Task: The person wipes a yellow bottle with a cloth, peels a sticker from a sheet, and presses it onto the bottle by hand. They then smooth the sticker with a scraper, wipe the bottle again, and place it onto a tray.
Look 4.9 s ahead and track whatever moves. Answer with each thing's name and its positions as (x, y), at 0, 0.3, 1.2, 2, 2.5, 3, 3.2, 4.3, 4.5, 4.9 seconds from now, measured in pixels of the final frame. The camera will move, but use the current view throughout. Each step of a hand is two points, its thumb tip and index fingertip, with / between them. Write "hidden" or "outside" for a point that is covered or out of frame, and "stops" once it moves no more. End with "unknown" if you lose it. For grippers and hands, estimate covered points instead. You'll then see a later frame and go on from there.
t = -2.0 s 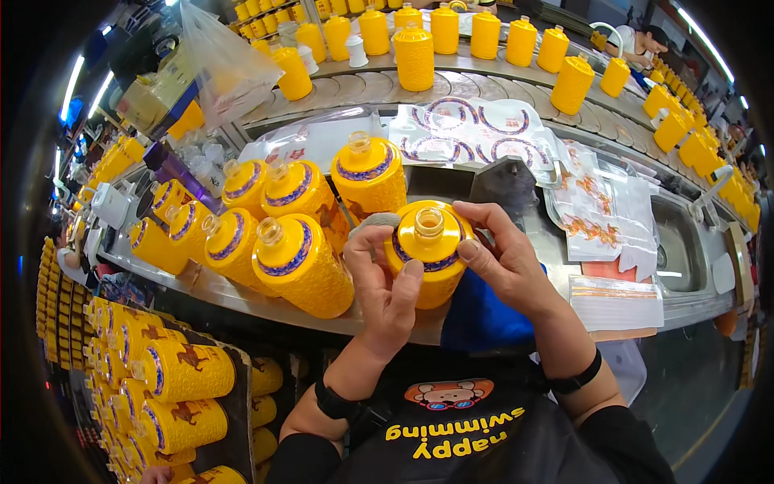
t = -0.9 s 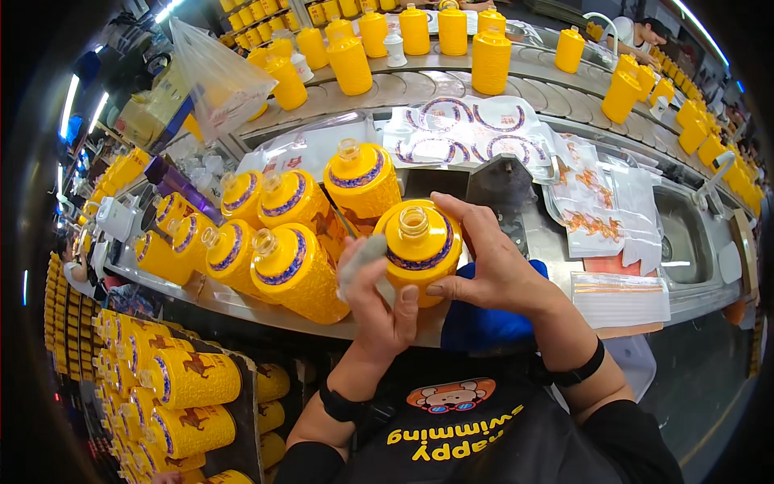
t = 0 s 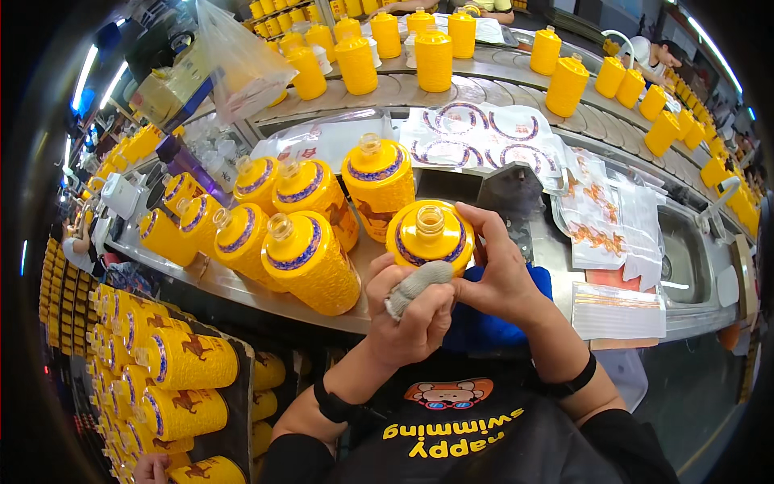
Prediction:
yellow embossed bottle: (431, 246) (435, 252) (453, 263) (430, 255) (435, 253) (439, 236) (447, 260) (510, 264) (514, 253) (525, 252)
left hand: (442, 297)/(439, 288) (417, 290)/(390, 258) (500, 233)/(472, 201) (411, 301)/(402, 268) (398, 244)/(394, 212) (494, 268)/(478, 231) (482, 221)/(455, 195) (521, 261)/(476, 206) (528, 249)/(481, 203) (514, 294)/(479, 211)
right hand: (439, 286)/(459, 211) (439, 292)/(464, 213) (435, 290)/(454, 211) (433, 290)/(455, 208) (433, 291)/(457, 206) (440, 286)/(456, 213) (434, 294)/(455, 214) (540, 236)/(521, 224) (542, 227)/(524, 222) (563, 255)/(560, 228)

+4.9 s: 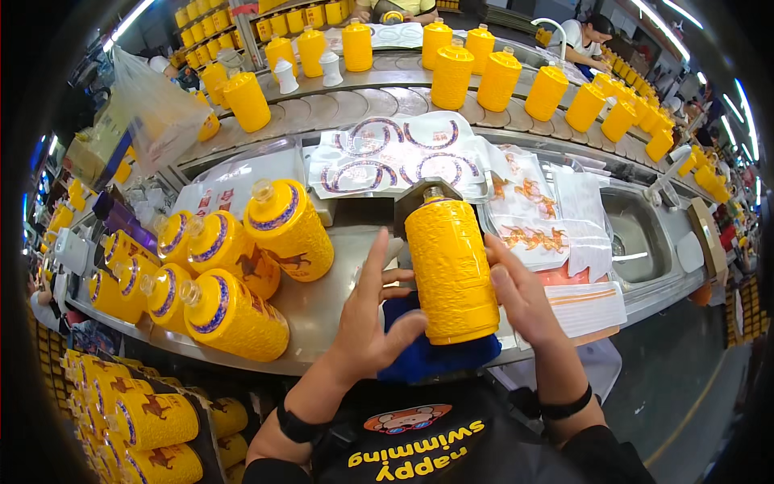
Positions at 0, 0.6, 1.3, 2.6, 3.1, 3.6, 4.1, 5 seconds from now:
yellow embossed bottle: (450, 269) (404, 271) (398, 274) (394, 291) (393, 289) (389, 291) (398, 278) (411, 269)
horse sticker: hidden hidden (522, 155) (522, 155) (532, 150) (537, 149) (519, 162) (423, 232)
left hand: (436, 321)/(389, 238) (411, 343)/(364, 265) (409, 346)/(371, 270) (403, 356)/(365, 281) (405, 353)/(365, 280) (402, 345)/(366, 282) (403, 329)/(400, 290) (372, 267)/(360, 221)
right hand: (490, 267)/(487, 236) (433, 296)/(444, 252) (496, 278)/(482, 249) (537, 152)/(537, 150) (533, 154)/(519, 148) (545, 150)/(547, 148) (616, 263)/(624, 266) (447, 239)/(449, 243)

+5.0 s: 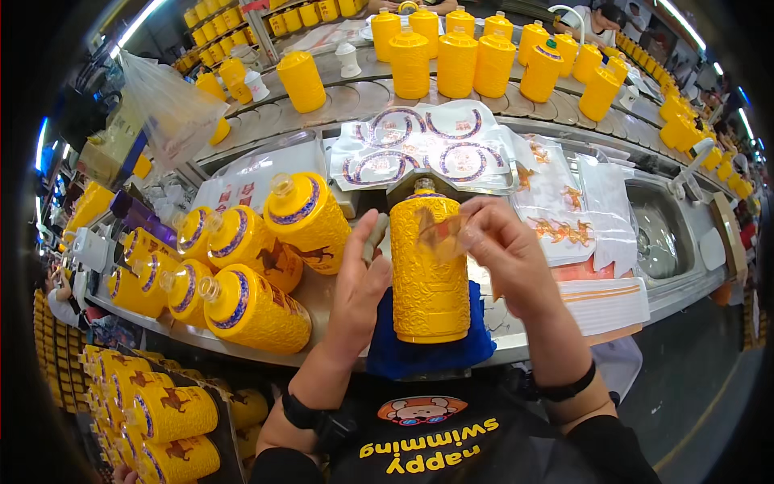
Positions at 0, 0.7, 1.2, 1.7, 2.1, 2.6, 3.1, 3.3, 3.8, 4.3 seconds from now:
horse sticker: (440, 232) (429, 241) (434, 242) (434, 245) (434, 245) (434, 249) (436, 249) (436, 252) (430, 257) (430, 257)
flat amber scraper: hidden (491, 294) (479, 294) (477, 295) (478, 294) (478, 296) (479, 294) (478, 296) (497, 309) hidden
left hand: (390, 265)/(377, 217) (419, 250)/(395, 208) stops
right hand: (466, 235)/(469, 238) (462, 258)/(470, 260) (456, 254)/(464, 254) (453, 261)/(465, 252) (452, 261)/(466, 251) (451, 265)/(466, 252) (455, 258)/(463, 251) (454, 261)/(462, 252) (494, 273)/(499, 273) (485, 290)/(492, 285)

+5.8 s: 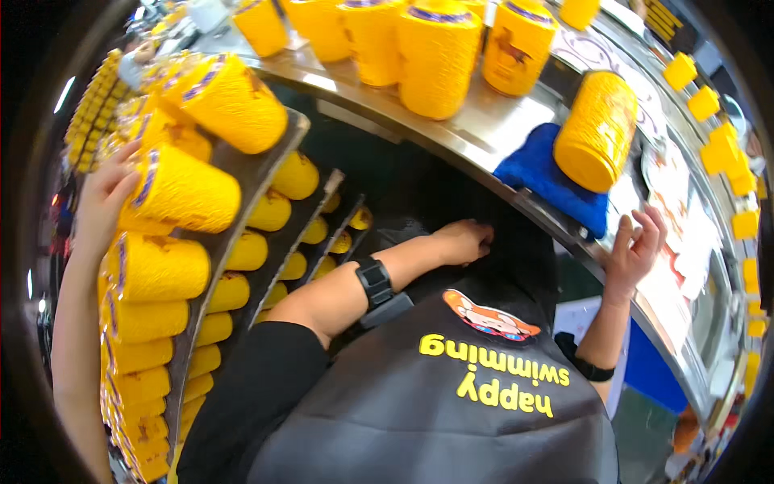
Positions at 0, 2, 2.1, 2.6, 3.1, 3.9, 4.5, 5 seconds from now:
yellow embossed bottle: (596, 129) (607, 140) (607, 147) (597, 141) (595, 141) (597, 138) (604, 132) (626, 110)
horse sticker: (617, 119) (617, 119) (619, 119) (627, 122) (625, 121) (628, 116) stops
left hand: (487, 251)/(489, 239) (596, 152)/(589, 106) (592, 137)/(582, 103) (604, 102)/(590, 89) (607, 112)/(586, 90) (611, 113)/(583, 88) (600, 106)/(580, 84) outside
right hand: (627, 218)/(637, 215) (649, 204)/(647, 185) (645, 185)/(635, 168) (633, 143)/(627, 140) (622, 145)/(622, 139) (624, 146)/(619, 137) (636, 156)/(644, 142) unknown

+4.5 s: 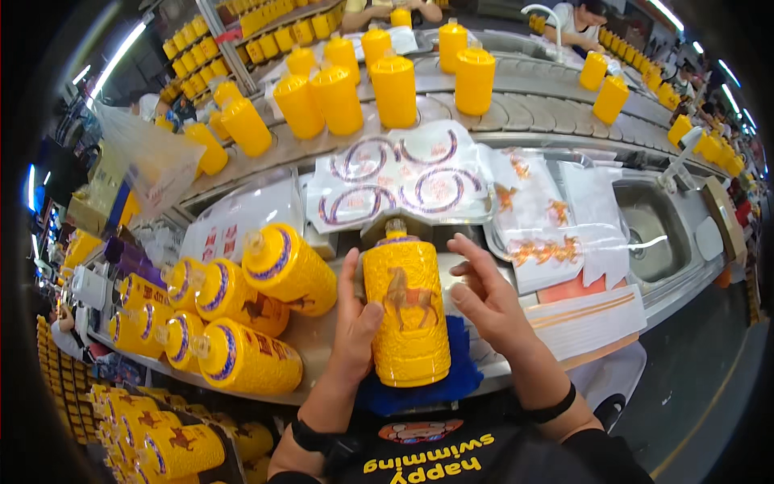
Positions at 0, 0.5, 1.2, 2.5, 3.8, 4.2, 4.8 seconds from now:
left hand: (379, 304)/(360, 251) (232, 433)/(239, 299) (64, 381)/(70, 199) unknown
right hand: (454, 291)/(460, 242) (705, 286)/(662, 156) (666, 311)/(654, 205) (695, 384)/(724, 305) (436, 299)/(441, 255) (434, 302)/(442, 255) (442, 255)/(445, 236)

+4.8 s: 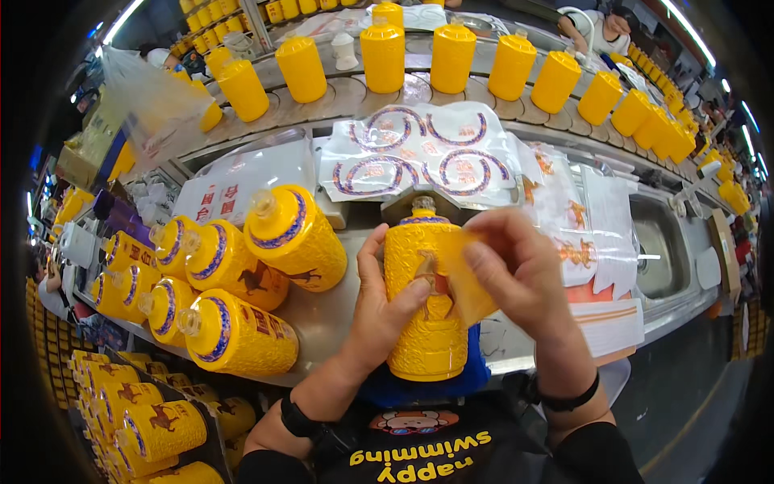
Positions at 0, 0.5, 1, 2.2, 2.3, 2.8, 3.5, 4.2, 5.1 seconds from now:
flat amber scraper: (466, 276) (475, 294) (469, 235) (483, 303) (471, 302) (508, 309) (497, 329) (441, 268) hidden
left hand: (421, 281)/(385, 231) (419, 280)/(388, 228) (384, 265)/(384, 226) (437, 386)/(437, 320) (427, 368)/(399, 297) (450, 349)/(407, 272) (410, 381)/(363, 301) (396, 285)/(386, 237) (404, 284)/(391, 226)
right hand: (474, 243)/(478, 223) (482, 292)/(487, 272) (450, 254)/(451, 241) (488, 276)/(481, 270) (482, 264)/(479, 256) (525, 289)/(518, 277) (510, 306)/(506, 295) (459, 260)/(465, 245) (511, 135)/(489, 135)

